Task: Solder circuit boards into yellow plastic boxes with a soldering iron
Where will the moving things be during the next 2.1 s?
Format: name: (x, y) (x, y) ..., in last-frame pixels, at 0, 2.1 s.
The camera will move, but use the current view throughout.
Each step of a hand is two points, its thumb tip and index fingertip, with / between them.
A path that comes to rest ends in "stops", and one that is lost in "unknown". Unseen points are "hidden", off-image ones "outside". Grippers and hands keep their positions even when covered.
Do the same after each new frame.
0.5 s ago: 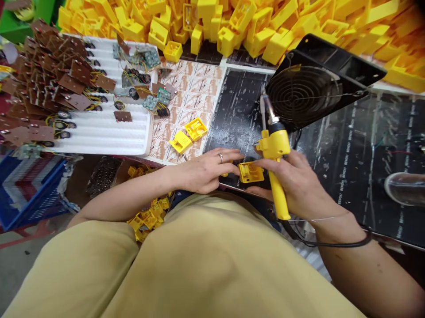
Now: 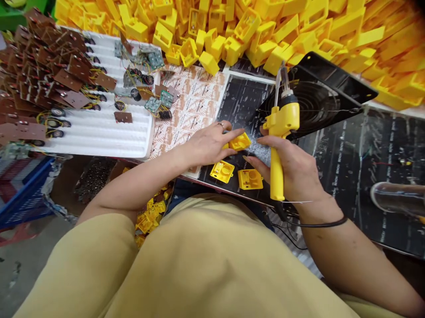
yellow soldering iron: (280, 128) (289, 157)
yellow plastic box: (239, 141) (254, 161)
left hand: (228, 147)/(234, 128) (156, 116)/(155, 119)
right hand: (249, 158)/(258, 143) (257, 182)/(262, 166)

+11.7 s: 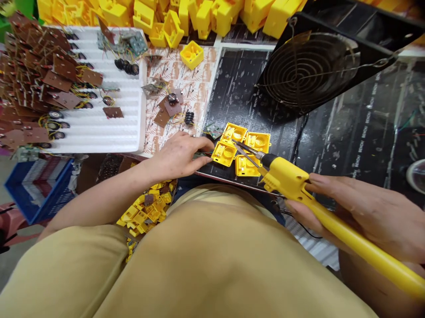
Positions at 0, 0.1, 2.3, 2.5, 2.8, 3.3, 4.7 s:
yellow soldering iron: (292, 183) (290, 183) hidden (300, 156) (271, 151) (267, 141) hidden
bunch of wired circuit boards: (170, 105) (170, 105) (169, 100) (162, 98) (149, 75) (116, 16) hidden
left hand: (208, 156)/(211, 152) (205, 154)/(207, 153) (168, 123)/(175, 118) (170, 95)/(168, 98) unknown

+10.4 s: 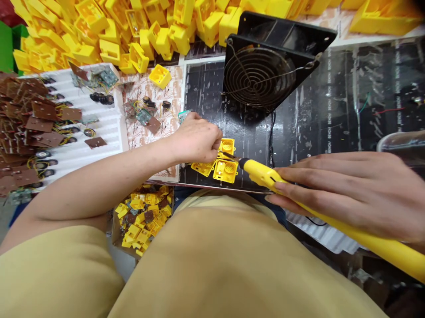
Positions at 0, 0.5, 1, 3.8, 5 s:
yellow soldering iron: (272, 179) (285, 167) (298, 155) (269, 203) (271, 194)
left hand: (210, 149)/(209, 153) (212, 146)/(212, 144) (152, 111)/(154, 112) (206, 161)/(207, 161) (213, 153)/(212, 155)

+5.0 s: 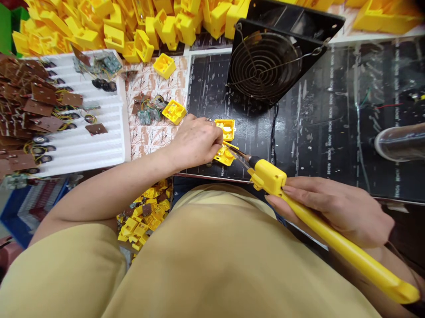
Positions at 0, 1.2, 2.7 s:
yellow soldering iron: (274, 181) (282, 139) (235, 102)
yellow plastic box: (225, 155) (220, 155) (214, 155)
left hand: (216, 143)/(215, 146) (152, 104)/(152, 96) (188, 157)/(204, 107)
right hand: (277, 196)/(277, 194) (262, 165)/(252, 149) (218, 159)/(214, 130)

